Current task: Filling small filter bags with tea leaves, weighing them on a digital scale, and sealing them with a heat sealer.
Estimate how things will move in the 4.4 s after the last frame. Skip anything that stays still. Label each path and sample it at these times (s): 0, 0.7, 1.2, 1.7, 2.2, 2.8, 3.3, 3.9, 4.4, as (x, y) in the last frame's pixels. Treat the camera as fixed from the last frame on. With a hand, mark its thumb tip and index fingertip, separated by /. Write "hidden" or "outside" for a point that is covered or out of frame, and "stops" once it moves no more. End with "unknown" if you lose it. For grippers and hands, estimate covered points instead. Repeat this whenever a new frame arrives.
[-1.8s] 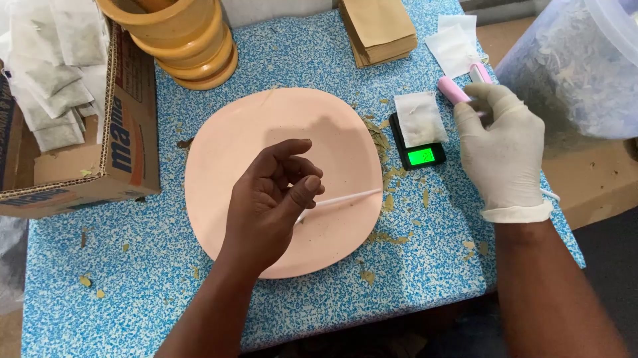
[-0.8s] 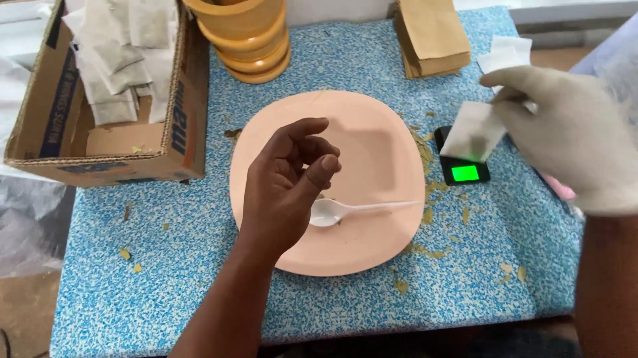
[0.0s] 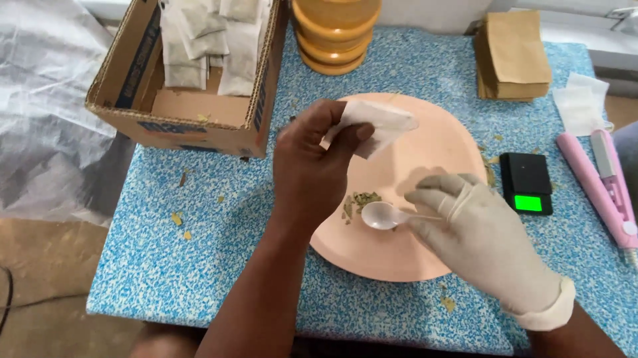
white filter tea bag: (377, 127) (378, 121) (380, 122) (380, 122) (378, 121) (380, 122) (388, 136) stops
white plastic spoon: (399, 216) (416, 165) (399, 177) (393, 195) (392, 191) (379, 193) (413, 183) (411, 181) (390, 211)
pile of dried tea leaves: (358, 204) (358, 204) (358, 204) (377, 218) (378, 221) (374, 222) (376, 224) (377, 226) (378, 232)
left hand: (366, 126)/(361, 123) (361, 117)/(369, 115) (362, 117)/(371, 111) (363, 117)/(369, 116) (361, 118)/(368, 117) (362, 116)/(370, 113) (371, 127)/(372, 139) stops
right hand: (406, 221)/(407, 197) (434, 160)/(431, 160) (436, 166)/(412, 165) (413, 183)/(402, 184) (415, 187)/(403, 179) (397, 185)/(393, 182) (438, 175)/(428, 174) (431, 179)/(427, 170) (403, 204)/(404, 201)

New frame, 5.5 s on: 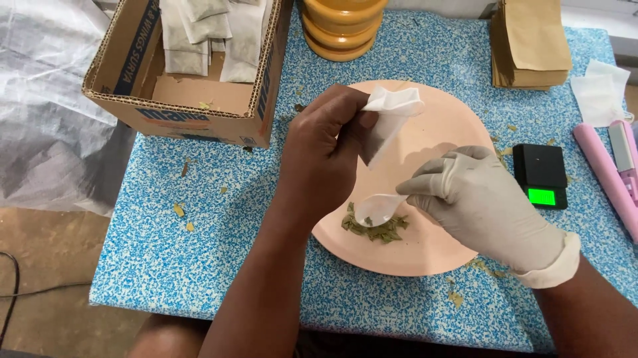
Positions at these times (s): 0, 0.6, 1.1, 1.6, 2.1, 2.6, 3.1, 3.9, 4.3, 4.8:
white filter tea bag: (386, 121) (364, 195) (355, 237) (341, 192) (343, 218) (341, 226) (353, 217) (369, 171) (388, 172) (393, 177)
white plastic spoon: (389, 204) (401, 189) (387, 206) (394, 201) (401, 197) (391, 185) (380, 200) (438, 178) (467, 157) (453, 162)
pile of dried tea leaves: (376, 228) (380, 227) (396, 228) (385, 226) (388, 226) (389, 228) (385, 228) stops
left hand: (366, 112)/(371, 121) (355, 183)/(336, 202) (353, 226)/(343, 241) (332, 183)/(337, 182) (339, 208)/(347, 215) (339, 215)/(339, 223) (346, 209)/(351, 210) (357, 162)/(358, 158) (379, 164)/(383, 153) (387, 169)/(398, 155)
right hand: (405, 201)/(400, 192) (418, 181)/(410, 182) (433, 185)/(420, 204) (411, 197)/(409, 191) (419, 194)/(416, 186) (433, 164)/(429, 188) (391, 200)/(389, 193) (465, 180)/(454, 168) (507, 153)/(491, 144) (492, 161)/(475, 148)

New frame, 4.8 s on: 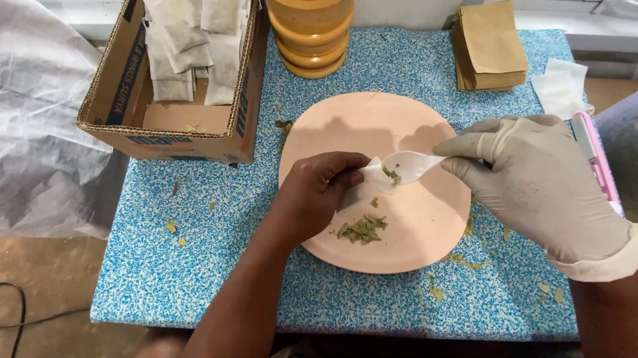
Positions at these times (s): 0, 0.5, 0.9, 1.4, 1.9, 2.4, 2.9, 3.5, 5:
white filter tea bag: (366, 182) (371, 183) (362, 175) (360, 174) (336, 159) (347, 159) (347, 152) (368, 115) (354, 125)
white plastic spoon: (419, 164) (406, 155) (391, 148) (396, 144) (397, 181) (394, 191) stops
left hand: (359, 175)/(369, 162) (361, 176)/(375, 149) (371, 201)/(367, 132) (369, 196)/(367, 152) (338, 152)/(345, 145) (349, 161)/(355, 148) (352, 150)/(352, 138) (373, 111)/(367, 105) (360, 122)/(356, 113)
right hand: (452, 161)/(437, 150) (447, 138)/(459, 165) (439, 132)/(441, 162) (423, 144)/(419, 130) (412, 186)/(415, 172) (430, 183)/(423, 164) (558, 175)/(542, 146) (547, 181)/(506, 149) (531, 151)/(506, 129)

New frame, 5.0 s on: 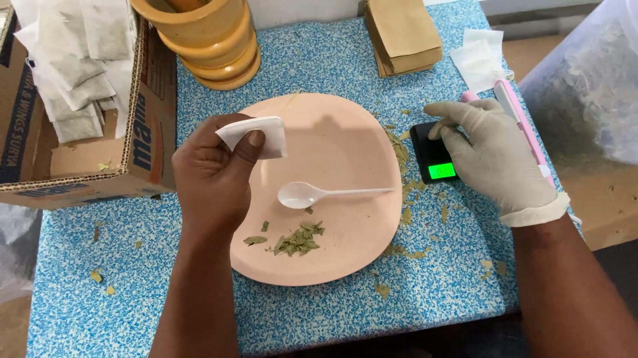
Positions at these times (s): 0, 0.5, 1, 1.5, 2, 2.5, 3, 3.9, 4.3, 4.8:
white filter tea bag: (256, 137) (255, 136) (255, 137) (257, 138) (259, 139) (335, 179) (340, 181) (334, 175) (393, 137) (443, 129)
left hand: (260, 133)/(257, 124) (257, 133)/(254, 123) (258, 134)/(257, 125) (262, 134)/(259, 125) (262, 133)/(262, 126) (337, 176)/(334, 167) (342, 174)/(337, 156) (333, 166)/(324, 152) (339, 168)/(332, 138) (333, 166)/(327, 137)
right hand: (450, 128)/(426, 110) (470, 118)/(452, 96) (467, 133)/(449, 131) (487, 153)/(458, 158) (484, 161)/(457, 165) (387, 190)/(383, 153) (365, 198)/(365, 173) (355, 204)/(368, 176) (410, 176)/(425, 143) (462, 152)/(477, 125)

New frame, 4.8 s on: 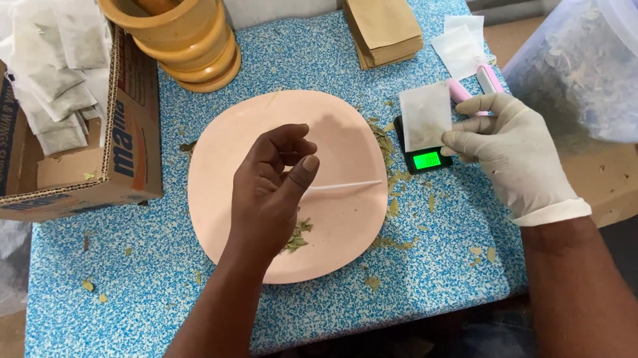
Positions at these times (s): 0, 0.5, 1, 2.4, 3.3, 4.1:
right hand: (446, 140)/(459, 112) (444, 137)/(460, 112) (464, 118)/(476, 99) (458, 103)/(473, 98) (453, 96)/(444, 73) (452, 96)/(438, 77)

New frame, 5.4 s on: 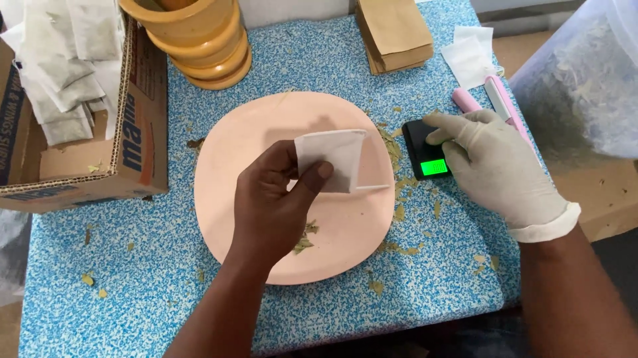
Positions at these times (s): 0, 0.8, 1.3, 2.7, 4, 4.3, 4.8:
white filter tea bag: (330, 161) (330, 162) (329, 161) (333, 163) (399, 123) (446, 113) (434, 123)
left hand: (324, 168)/(320, 160) (324, 168)/(322, 158) (323, 166)/(321, 156) (326, 170)/(324, 161) (333, 170)/(329, 146) stops
right hand: (454, 142)/(424, 120) (458, 146)/(422, 119) (478, 137)/(439, 113) (472, 150)/(445, 131) (408, 148)/(403, 137) (451, 132)/(457, 123) (447, 137)/(459, 123)

